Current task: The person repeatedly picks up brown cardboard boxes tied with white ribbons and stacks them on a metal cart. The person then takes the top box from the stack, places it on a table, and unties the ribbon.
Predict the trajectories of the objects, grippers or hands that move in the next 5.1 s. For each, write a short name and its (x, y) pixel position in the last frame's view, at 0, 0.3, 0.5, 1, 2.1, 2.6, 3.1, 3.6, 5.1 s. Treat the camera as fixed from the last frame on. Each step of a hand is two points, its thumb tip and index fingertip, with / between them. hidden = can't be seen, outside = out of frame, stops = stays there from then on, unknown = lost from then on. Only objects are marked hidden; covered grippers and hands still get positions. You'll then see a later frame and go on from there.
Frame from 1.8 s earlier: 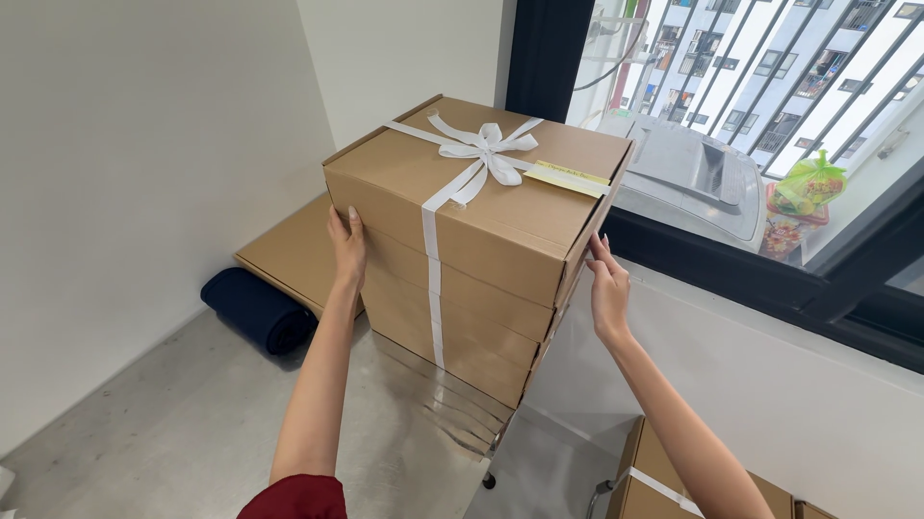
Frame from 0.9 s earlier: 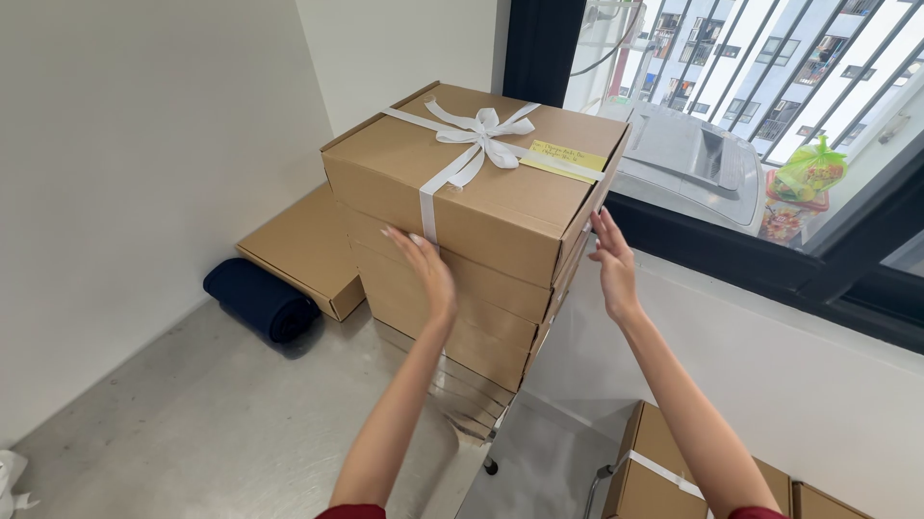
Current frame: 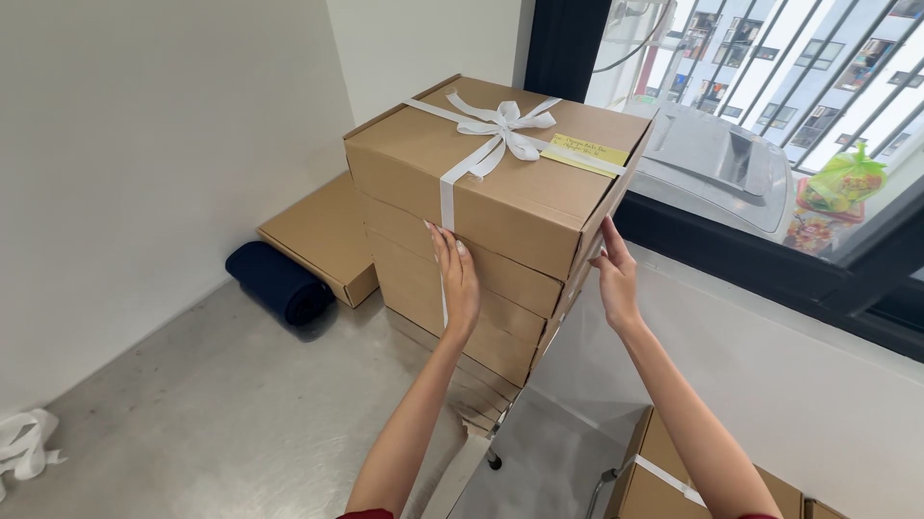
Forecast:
brown cardboard box with white ribbon: (494, 166) (494, 166) (493, 228) stops
brown cardboard box with white ribbon: (690, 480) (690, 480) (690, 480) (690, 480) (719, 499) (728, 497) (746, 512) (779, 458) (588, 138)
left hand: (460, 243)/(442, 222) (461, 235)/(436, 221) (468, 258)/(433, 252) (618, 351)/(610, 346) (654, 468)/(614, 467) (699, 470)/(654, 471) (681, 489)/(645, 490) (627, 449)/(610, 439) (322, 147)/(368, 140)
right hand: (594, 266)/(608, 214) (593, 267)/(602, 217) (609, 284)/(616, 236) (830, 383)/(826, 360) outside outside outside outside/(920, 508) (842, 144)/(743, 169)

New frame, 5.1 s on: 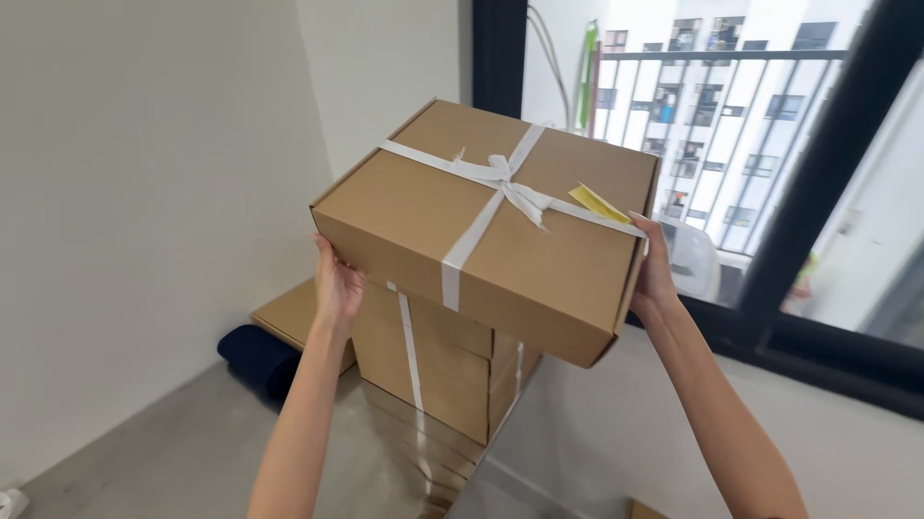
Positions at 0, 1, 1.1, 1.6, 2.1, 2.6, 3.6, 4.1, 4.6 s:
brown cardboard box with white ribbon: (491, 216) (453, 204) (451, 201) (443, 201) (440, 195) (442, 196) (432, 195) (430, 197) (446, 205)
left hand: (311, 228)/(344, 225) (326, 214)/(329, 216) (324, 217)/(328, 220) (325, 220)/(324, 222) (329, 223)/(327, 225) (329, 225)/(330, 224) (325, 222)/(325, 224) (326, 226)/(327, 228) (399, 298)/(405, 302)
right hand: (634, 209)/(598, 231) (550, 178)/(546, 228) (549, 178)/(546, 233) (551, 192)/(550, 228) (487, 271)/(538, 220) (481, 272)/(534, 218) (470, 274)/(520, 225) (467, 281)/(514, 234) (596, 289)/(592, 288)

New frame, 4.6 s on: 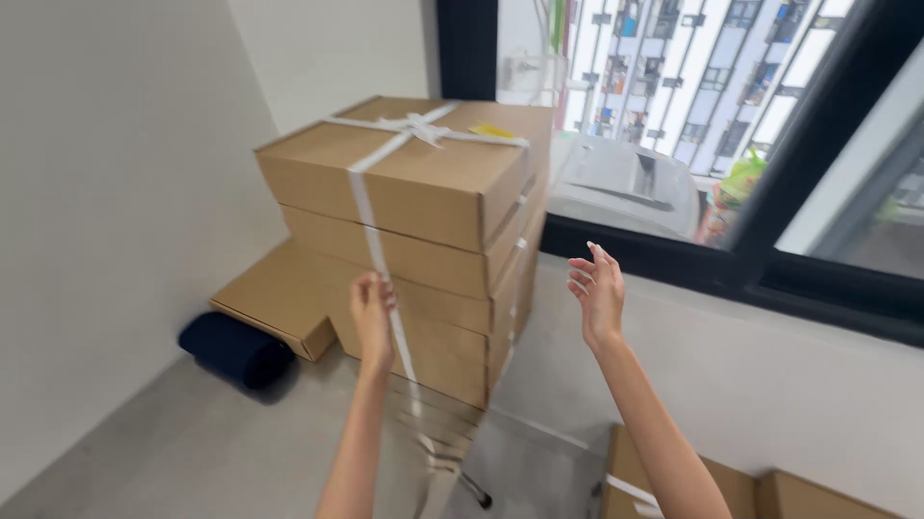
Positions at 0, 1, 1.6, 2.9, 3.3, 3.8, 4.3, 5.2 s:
brown cardboard box with white ribbon: (650, 483) (650, 483) (673, 492) (696, 321) (702, 186) (488, 96) (358, 64) (333, 76)
yellow paper note: hidden (762, 516) (762, 516) (901, 342) outside (651, 71) (427, 18) (391, 34)
white ribbon: (635, 493) (635, 493) (635, 493) (637, 283) (634, 126) (479, 45) (370, 27) (340, 44)
left hand: (375, 275)/(382, 277) (737, 471)/(734, 452) (639, 490)/(604, 499) (564, 345)/(565, 348) (511, 267)/(466, 243) (332, 140)/(285, 143) (252, 87)/(241, 97) (246, 99)/(229, 100)
right hand: (596, 249)/(590, 247) outside/(815, 509) outside outside/(876, 405) outside/(899, 299) (654, 151)/(621, 158) (431, 37)/(448, 78) (378, 115)/(432, 103)

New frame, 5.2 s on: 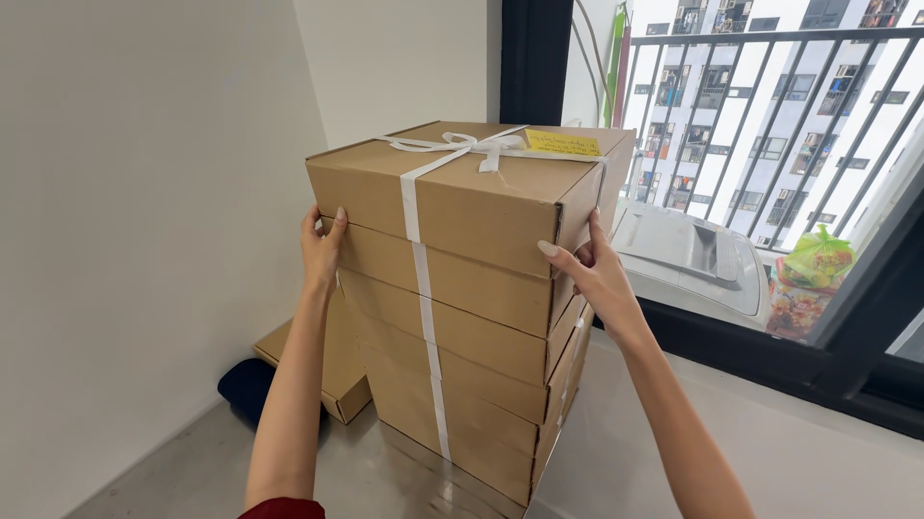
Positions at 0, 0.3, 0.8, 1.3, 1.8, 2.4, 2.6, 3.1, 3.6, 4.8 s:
brown cardboard box with white ribbon: (471, 187) (468, 193) (631, 276) stops
yellow paper note: (563, 143) (550, 144) (611, 167) stops
white ribbon: (476, 146) (466, 149) (514, 171) stops
left hand: (349, 203)/(325, 200) (338, 218)/(299, 214) (317, 465)/(302, 438) outside outside outside outside outside outside outside
right hand: (540, 248)/(592, 222) (544, 248)/(590, 220) (644, 428)/(635, 417) outside outside outside outside outside outside outside

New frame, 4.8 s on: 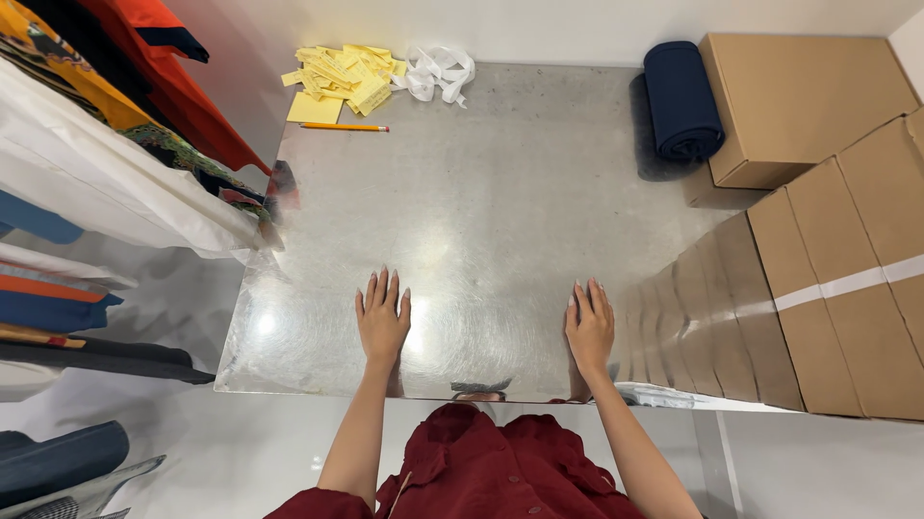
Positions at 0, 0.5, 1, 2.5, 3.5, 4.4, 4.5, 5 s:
brown cardboard box with white ribbon: hidden hidden hidden outside outside (576, 171) (532, 201) (457, 243)
yellow paper note: outside outside outside outside outside (659, 166) (619, 194) (537, 234)
white ribbon: outside outside outside outside outside (550, 160) (516, 191) (456, 236)
left hand: (409, 292)/(397, 274) (409, 291)/(397, 273) (406, 283)/(405, 272) outside outside (397, 231)/(403, 238) (368, 259)/(377, 266) (322, 291)/(322, 308)
right hand: (574, 302)/(576, 285) (574, 301)/(576, 282) (551, 320)/(563, 301) unknown

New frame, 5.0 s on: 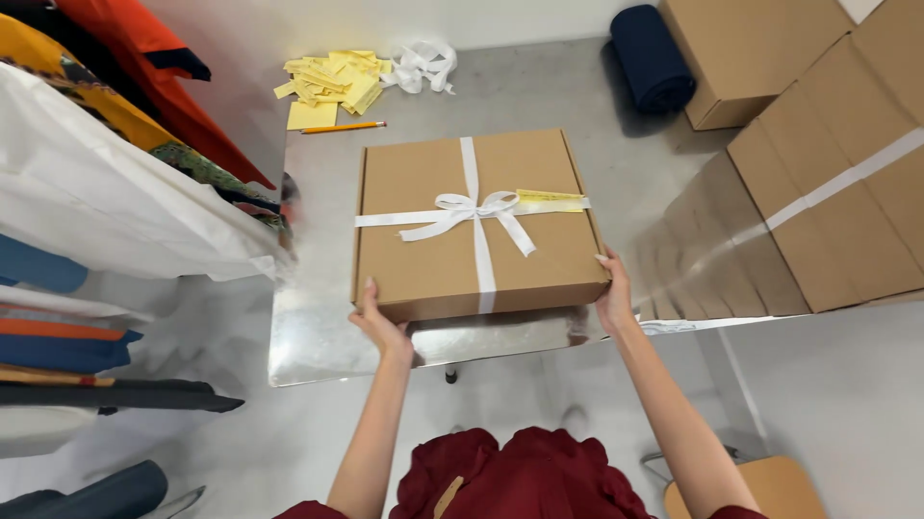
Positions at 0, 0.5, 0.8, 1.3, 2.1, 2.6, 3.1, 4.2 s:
yellow paper note: (550, 200) (539, 185) (528, 187) (424, 196) (343, 105) (360, 97) stops
left hand: (367, 277)/(363, 298) (387, 280)/(374, 298) (382, 278)/(360, 276) (386, 242)/(371, 239) (327, 122)/(317, 125) (351, 117)/(347, 117) (411, 174)/(413, 170) (470, 235)/(456, 230)
right hand: (600, 256)/(600, 241) (575, 225)/(581, 221) (547, 200)/(540, 189) (451, 221)/(436, 202) (412, 154)/(416, 135) (418, 147)/(421, 129) (432, 160)/(428, 137) (500, 220)/(508, 214)

